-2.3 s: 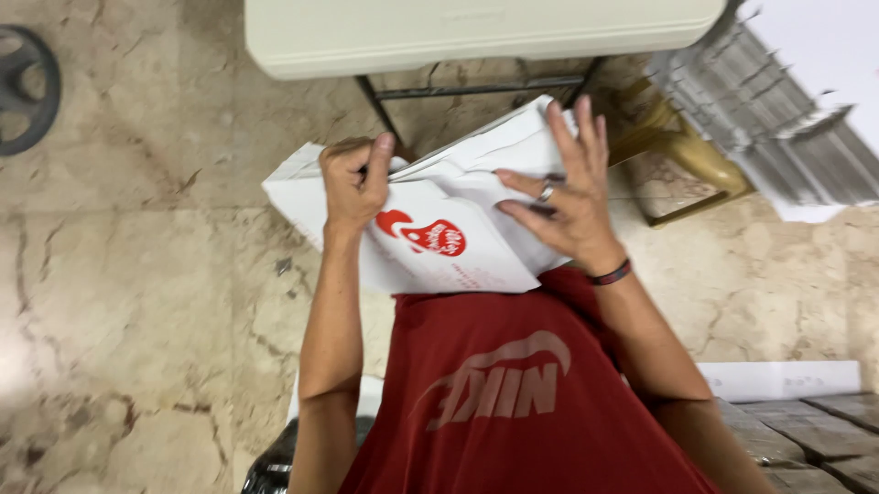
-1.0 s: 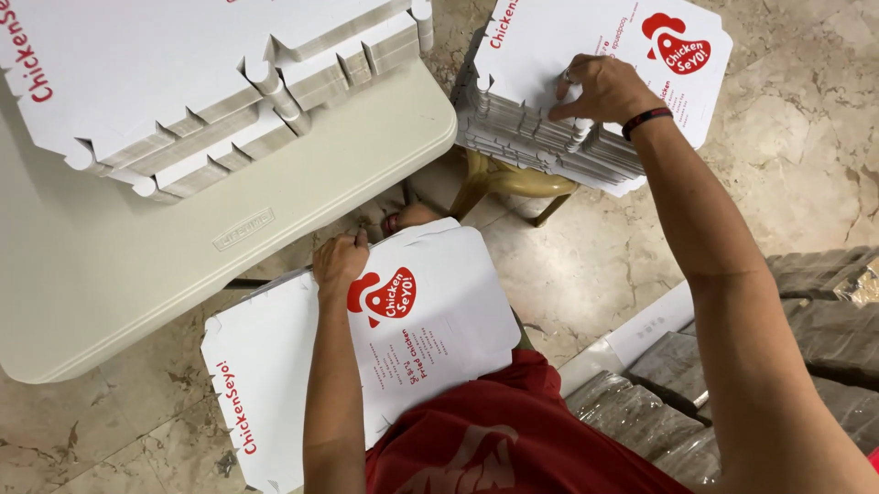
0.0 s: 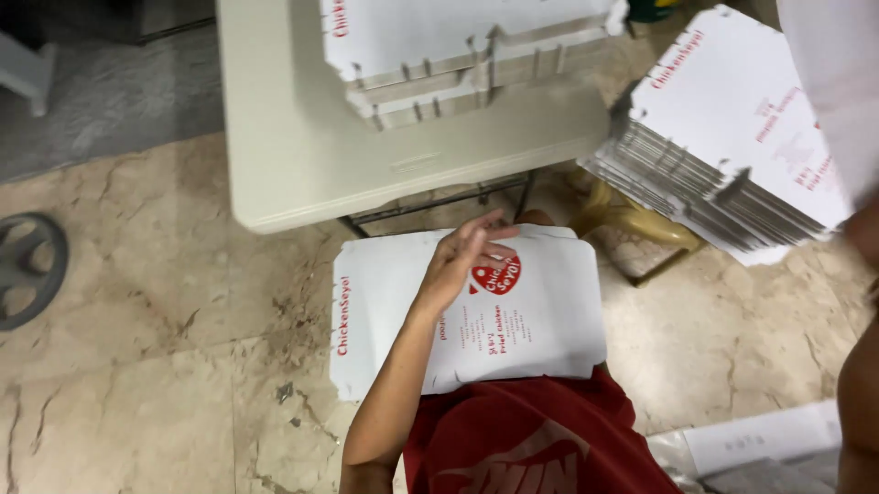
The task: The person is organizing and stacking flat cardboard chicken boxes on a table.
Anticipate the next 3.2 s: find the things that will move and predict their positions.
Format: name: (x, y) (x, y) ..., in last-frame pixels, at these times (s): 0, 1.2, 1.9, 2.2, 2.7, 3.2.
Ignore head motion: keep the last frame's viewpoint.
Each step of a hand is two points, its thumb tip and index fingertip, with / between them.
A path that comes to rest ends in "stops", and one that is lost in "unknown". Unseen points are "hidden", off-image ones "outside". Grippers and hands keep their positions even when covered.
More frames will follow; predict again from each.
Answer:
bundle of flat white chicken boxes: (467, 313) (449, 307) (457, 286) (467, 289) (475, 276) (464, 82)
left hand: (476, 234)/(497, 213) (337, 293)/(316, 311) (346, 331)/(320, 321) (367, 323)/(336, 294) (381, 309)/(348, 283) (313, 123)/(292, 131)

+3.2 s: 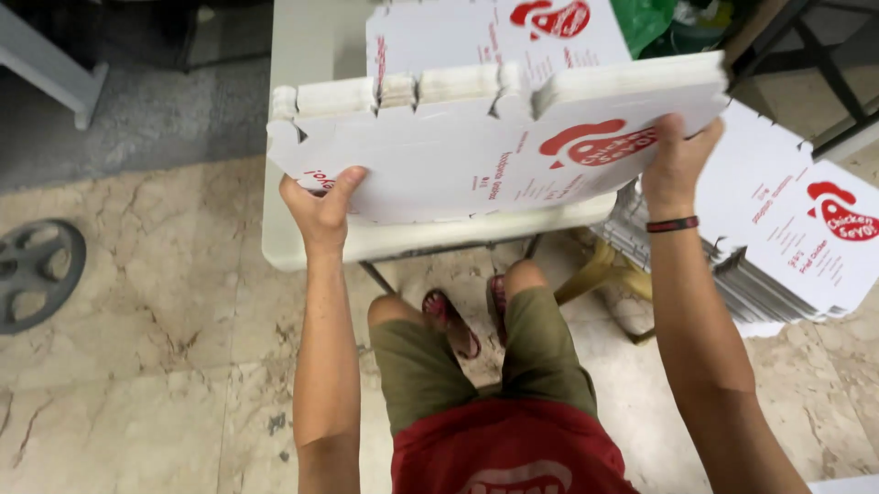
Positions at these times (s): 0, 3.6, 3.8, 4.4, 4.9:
bundle of flat white chicken boxes: (494, 140) outside (492, 11) (507, 31) (513, 34)
left hand: (358, 169)/(337, 173) outside (377, 5)/(371, 0) (397, 35)/(394, 37) (424, 122)/(381, 78)
right hand: (669, 118)/(683, 107) outside outside outside/(634, 9) outside/(634, 7)

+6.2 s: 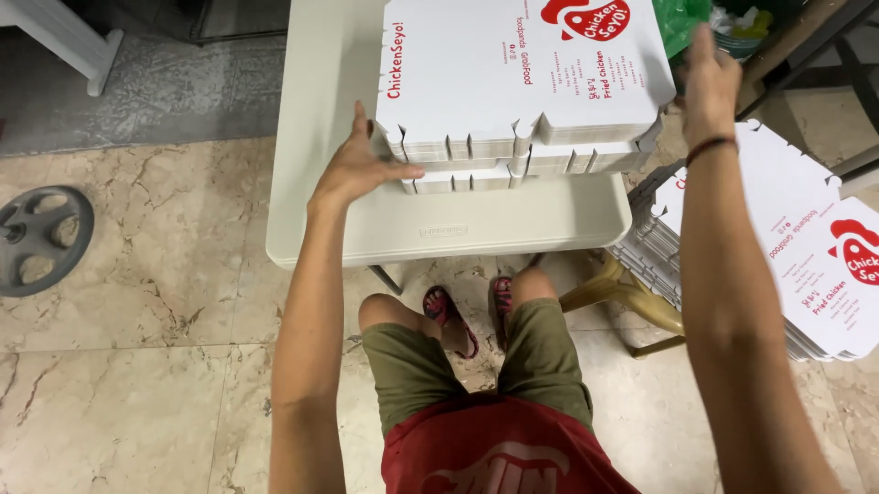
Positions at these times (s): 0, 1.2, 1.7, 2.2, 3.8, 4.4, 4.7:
left hand: (424, 173)/(353, 100) (407, 226)/(405, 211) unknown
right hand: (703, 24)/(700, 46) (564, 296)/(552, 284) unknown

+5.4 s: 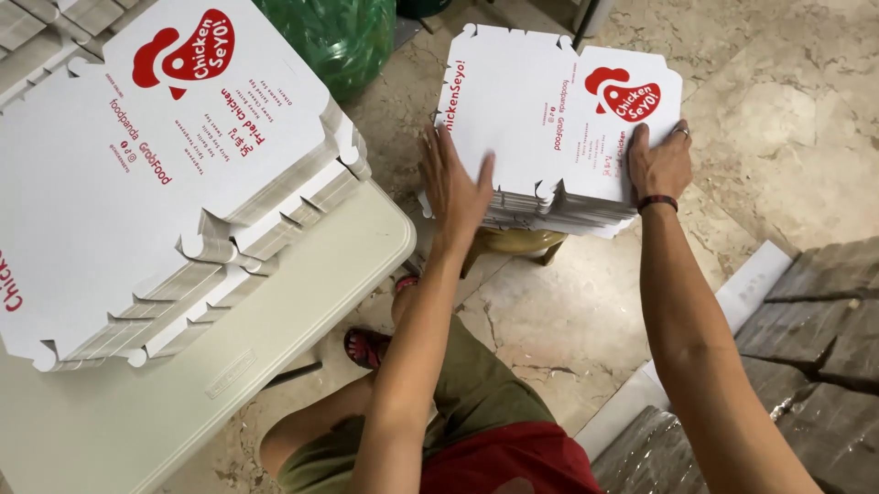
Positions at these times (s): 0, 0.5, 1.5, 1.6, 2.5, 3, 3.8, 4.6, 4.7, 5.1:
bundle of flat white chicken boxes: (556, 121) (591, 88) (589, 89) (590, 87) (597, 84) (608, 75) stops
left hand: (487, 155)/(437, 126) (471, 118)/(436, 106) (472, 112)/(435, 93) (471, 113)/(431, 94) (472, 114)/(433, 94) (477, 95)/(435, 94) (478, 93)/(444, 90) (477, 92)/(455, 97) (477, 93)/(458, 97) (478, 90)/(452, 93)

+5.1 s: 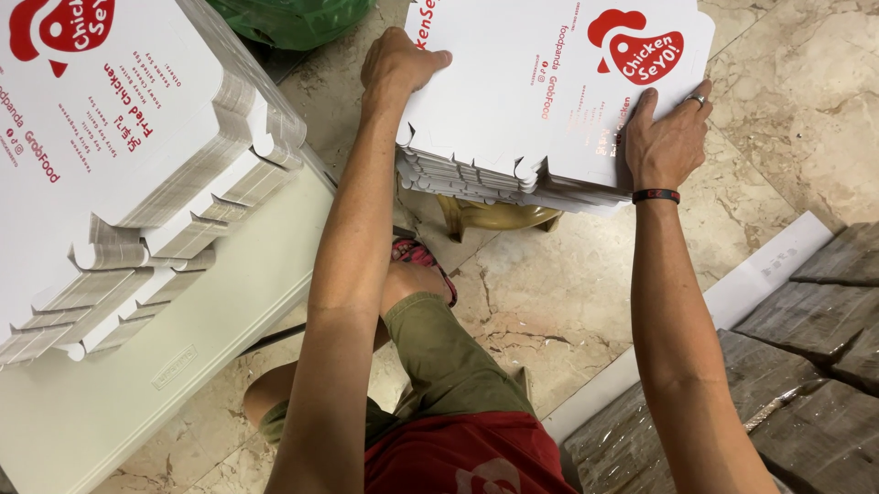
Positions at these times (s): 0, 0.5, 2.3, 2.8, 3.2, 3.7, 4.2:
bundle of flat white chicken boxes: (554, 80) (551, 79) hidden outside outside outside (48, 478)
left hand: (450, 59)/(421, 60) (442, 55)/(417, 43) outside/(200, 401) outside outside outside outside

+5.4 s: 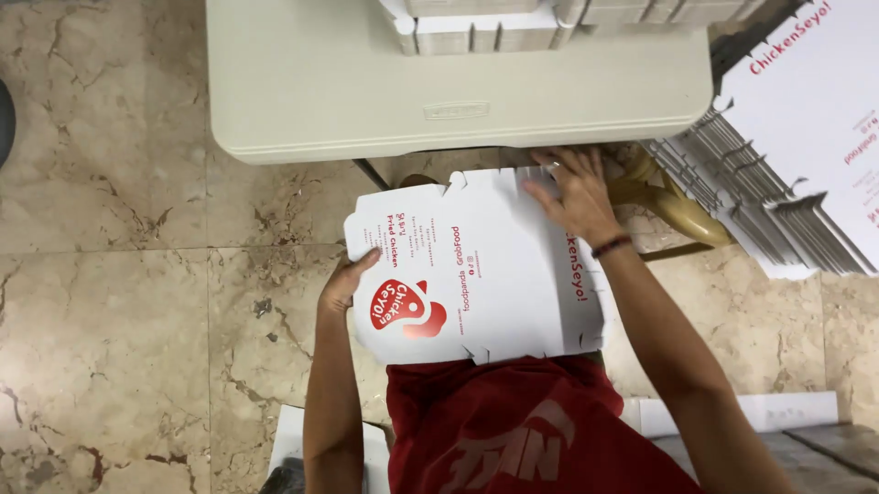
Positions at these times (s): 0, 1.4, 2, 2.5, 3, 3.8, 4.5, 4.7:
bundle of flat white chicken boxes: (474, 268) (475, 365) (461, 352) (455, 352) (451, 353) (474, 378) stops
left hand: (388, 253)/(387, 245) (463, 342)/(477, 267) (411, 257)/(427, 265) (379, 253)/(403, 277) (359, 267)/(383, 301) (335, 304)/(362, 336) stops
right hand: (528, 190)/(541, 172) (490, 273)/(535, 245) (425, 293)/(484, 276) (417, 314)/(473, 298) (580, 399)/(565, 361) (563, 378)/(547, 314) (550, 405)/(533, 348) (547, 408)/(530, 355)

